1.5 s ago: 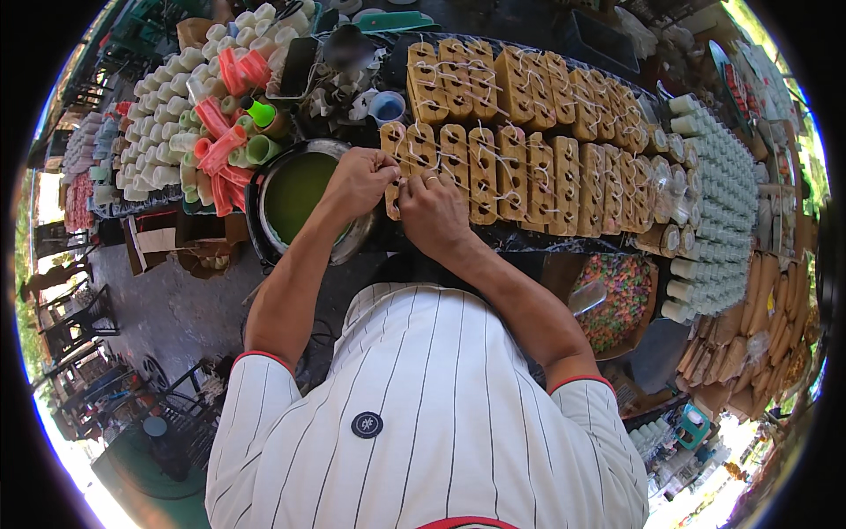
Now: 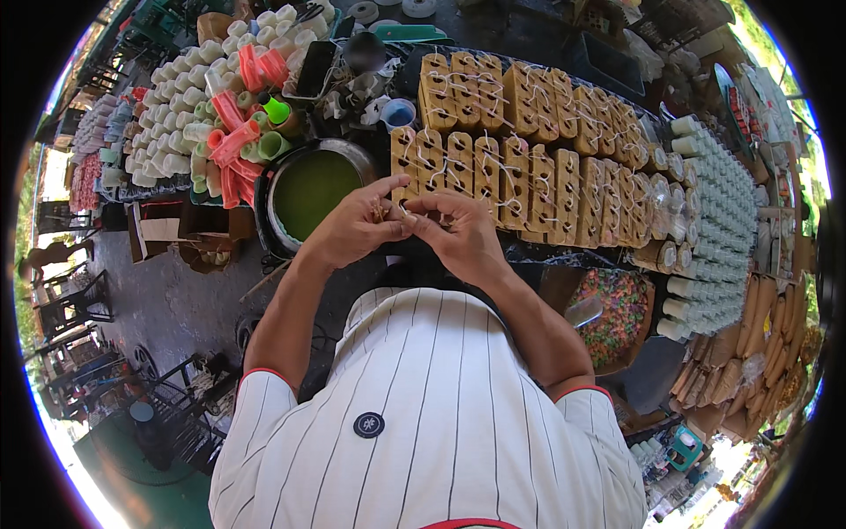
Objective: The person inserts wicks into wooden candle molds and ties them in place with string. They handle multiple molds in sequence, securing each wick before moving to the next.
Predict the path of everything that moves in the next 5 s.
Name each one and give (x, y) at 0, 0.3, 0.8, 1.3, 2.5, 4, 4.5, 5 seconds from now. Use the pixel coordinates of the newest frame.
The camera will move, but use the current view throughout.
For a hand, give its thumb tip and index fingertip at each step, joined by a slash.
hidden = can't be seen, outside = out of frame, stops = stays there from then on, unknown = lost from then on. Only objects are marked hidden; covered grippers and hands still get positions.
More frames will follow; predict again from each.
bundle of small wooden sticks: (381, 209) (396, 235) (395, 248) (395, 260) hidden (373, 197) stops
left hand: (409, 227)/(410, 181) (434, 255)/(443, 222) (433, 251)/(436, 242) (432, 257)/(434, 249) (398, 205)/(401, 199) (394, 196)/(393, 197) stops
right hand: (411, 221)/(408, 211) (408, 227)/(404, 223) (443, 225)/(437, 223) (445, 233)/(440, 235) (440, 229)/(442, 229) (416, 212)/(416, 210) (421, 217)/(418, 209) (418, 222)/(412, 205)

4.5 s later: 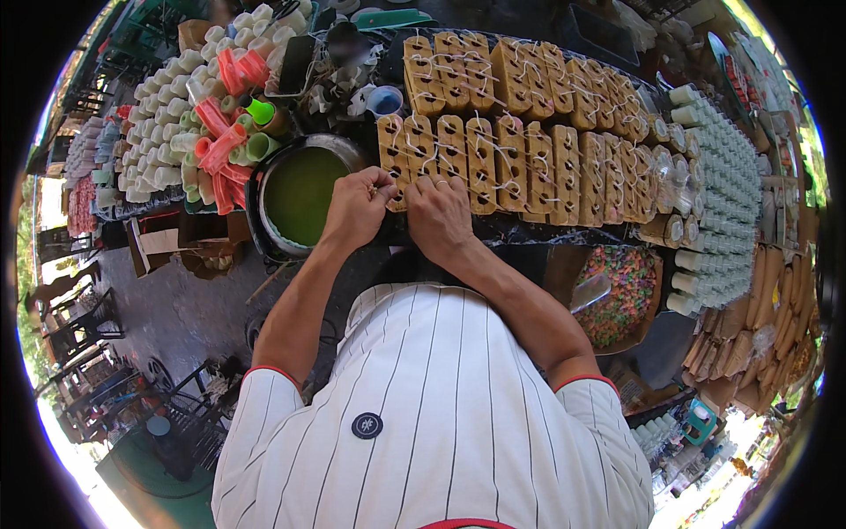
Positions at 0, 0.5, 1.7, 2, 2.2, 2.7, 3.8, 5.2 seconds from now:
bundle of small wooden sticks: (371, 190) (369, 187) (383, 266) (418, 249) (419, 253) hidden (408, 205) hidden
left hand: (391, 187)/(389, 188) (391, 187)/(389, 188) (382, 227)/(391, 231) (405, 219)/(416, 219) (405, 222)/(416, 223) (416, 200)/(414, 198) (421, 199)/(415, 197) (534, 214)/(556, 228)
right hand: (416, 207)/(413, 199) (414, 212)/(406, 195) (451, 250)/(449, 240) (440, 273)/(440, 258) (444, 266)/(444, 256) (444, 217)/(438, 203) (467, 220)/(464, 205) (565, 242)/(556, 240)

